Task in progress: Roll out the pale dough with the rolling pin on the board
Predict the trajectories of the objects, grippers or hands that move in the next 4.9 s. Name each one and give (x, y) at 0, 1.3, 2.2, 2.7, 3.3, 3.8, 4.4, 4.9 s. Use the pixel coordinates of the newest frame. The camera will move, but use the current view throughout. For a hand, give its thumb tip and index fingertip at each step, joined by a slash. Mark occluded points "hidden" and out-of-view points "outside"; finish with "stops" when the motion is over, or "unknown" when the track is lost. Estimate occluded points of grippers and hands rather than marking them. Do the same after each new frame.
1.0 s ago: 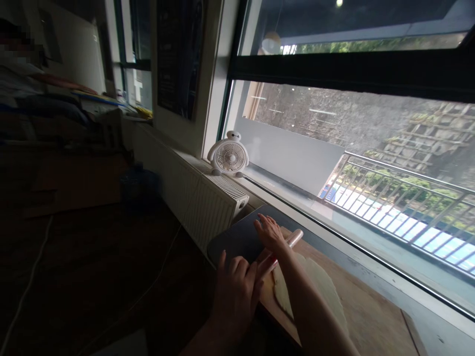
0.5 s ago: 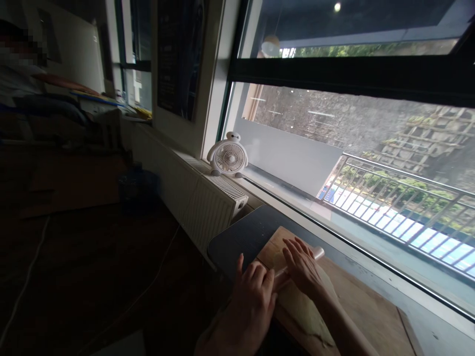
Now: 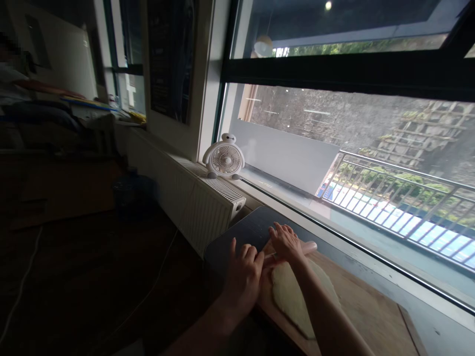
wooden rolling pin: (276, 257) (295, 256) (308, 263) (302, 265) (321, 268) (306, 272) (330, 268) (321, 274)
left hand: (266, 265)/(267, 261) (289, 247)/(279, 232) (309, 238)/(300, 230) (296, 246)/(296, 239) (326, 234)/(316, 232) (299, 257)/(295, 241) (337, 242)/(330, 243) (315, 253)/(314, 247)
right hand: (271, 230)/(273, 224) (319, 257)/(315, 254) (332, 285)/(326, 278) (317, 306)/(318, 276) (357, 308)/(349, 284) (332, 315)/(328, 286) (377, 317)/(363, 291) (357, 314)/(347, 298)

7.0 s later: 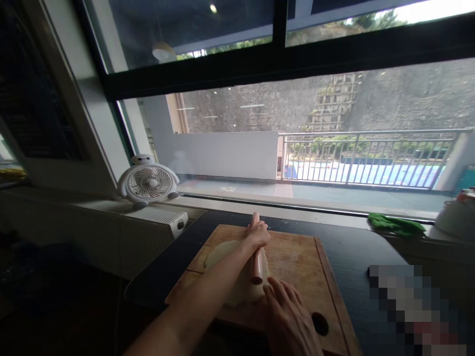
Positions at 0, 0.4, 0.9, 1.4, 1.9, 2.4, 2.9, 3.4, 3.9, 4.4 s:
wooden rolling pin: (257, 249) (252, 246) (255, 263) (254, 263) (266, 279) (251, 256) (271, 274) (237, 266) (234, 270) (241, 256)
left hand: (268, 232)/(272, 229) (253, 266)/(256, 244) (238, 284)/(244, 265) (238, 286)/(242, 269) (244, 305)/(253, 280) (224, 276)/(231, 261) (244, 299)/(250, 283) (197, 272)/(205, 267) (217, 258)/(220, 247) (232, 236)/(230, 238)
right hand: (268, 306)/(259, 286) (271, 239)/(265, 236) (247, 236)/(249, 229) (250, 238)/(251, 229) (270, 265)/(266, 253) (245, 236)/(248, 233) (267, 269)/(267, 253) (253, 237)/(252, 237) (245, 256)/(250, 244) (249, 232)/(256, 226)

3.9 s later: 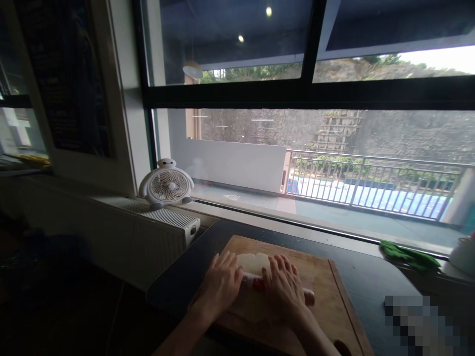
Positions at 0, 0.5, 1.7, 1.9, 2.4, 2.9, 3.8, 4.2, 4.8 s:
wooden rolling pin: (256, 284) (259, 270) (260, 279) (258, 298) (260, 260) (258, 286) (256, 284) (261, 255) (257, 267)
left hand: (241, 269)/(241, 258) (252, 248)/(248, 250) (249, 269)/(249, 256) (238, 310)/(246, 283) (252, 239)/(247, 234) (241, 292)/(248, 270) (245, 297)/(250, 273) (258, 240)/(254, 238) (252, 257)/(251, 245)
right hand: (268, 271)/(270, 258) (269, 247)/(273, 240) (271, 271)/(271, 266) (275, 316)/(272, 285) (272, 241)/(274, 241) (275, 294)/(269, 273) (271, 296)/(266, 273) (270, 241)/(272, 239) (266, 256)/(266, 249)

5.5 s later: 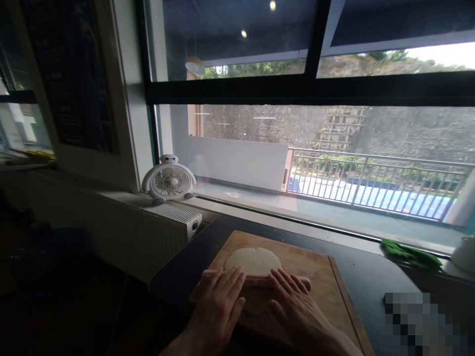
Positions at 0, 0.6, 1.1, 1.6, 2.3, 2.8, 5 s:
wooden rolling pin: (255, 281) (259, 259) (257, 259) (257, 267) (264, 248) (325, 268) (328, 275)
pale dough sheet: (254, 277) (254, 277) (254, 277) (254, 277) (254, 277) hidden (267, 274)
left hand: (242, 299)/(250, 273) (254, 250)/(253, 243) (253, 251)/(253, 241) (250, 267)/(253, 255) (253, 229)/(254, 230) unknown
right hand: (271, 301)/(267, 274) (265, 254)/(266, 247) (264, 253)/(267, 244) (267, 270)/(267, 257) (272, 249)/(269, 245) (333, 280)/(328, 272) (277, 251)/(281, 254)

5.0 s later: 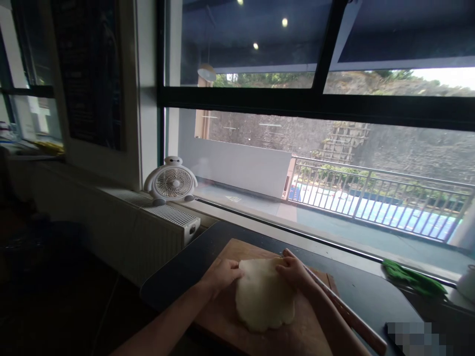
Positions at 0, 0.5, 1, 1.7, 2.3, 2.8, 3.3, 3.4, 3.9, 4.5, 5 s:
wooden rolling pin: (328, 296) (330, 291) (307, 293) (309, 289) (309, 286) (307, 284) (307, 283) (309, 283) (312, 297) (307, 287) (311, 294)
pale dough sheet: (265, 293) (266, 296) (264, 298) (262, 295) (264, 301) (262, 302) (262, 302) (262, 301) (264, 295) stops
left hand: (250, 269)/(249, 274) (244, 265)/(240, 271) (241, 266)/(242, 260) (247, 254)/(246, 259) (250, 262)/(247, 266) (246, 259)/(249, 252) (259, 261)/(253, 265) (260, 266)/(255, 268) (250, 266)/(250, 269) (249, 268)/(250, 271) (252, 260)/(251, 265)
right hand: (276, 264)/(280, 267) (308, 261)/(309, 270) (265, 257)/(268, 258) (266, 255)/(268, 253) (268, 256)/(273, 256) (270, 253)/(277, 255) (278, 244)/(281, 255) (278, 248)/(281, 259) (270, 248)/(273, 253) (263, 252)/(265, 251) (270, 244)/(273, 250)

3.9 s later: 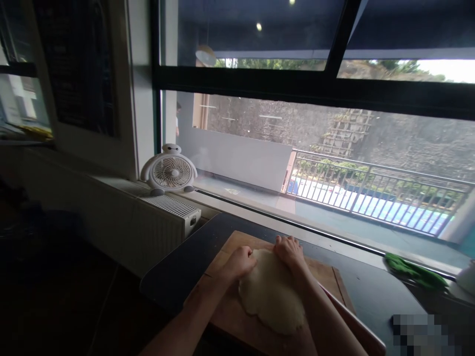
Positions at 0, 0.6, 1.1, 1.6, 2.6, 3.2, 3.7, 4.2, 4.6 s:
wooden rolling pin: (321, 293) (316, 283) (320, 290) (321, 285) (310, 286) (337, 287) (318, 274) (318, 282) (321, 286)
pale dough sheet: (272, 291) (272, 295) (272, 292) (271, 301) (265, 292) (271, 291) stops
left hand: (254, 260)/(254, 263) (253, 262)/(254, 264) (257, 254)/(255, 258) (255, 258)/(254, 253) (251, 257)/(255, 248) (270, 261)/(270, 255) unknown
right hand: (275, 241)/(277, 247) (268, 246)/(269, 245) (275, 237)/(277, 243) (275, 246)/(276, 250) (270, 249)/(272, 245) (296, 252)/(295, 266) (277, 242)/(278, 244) stops

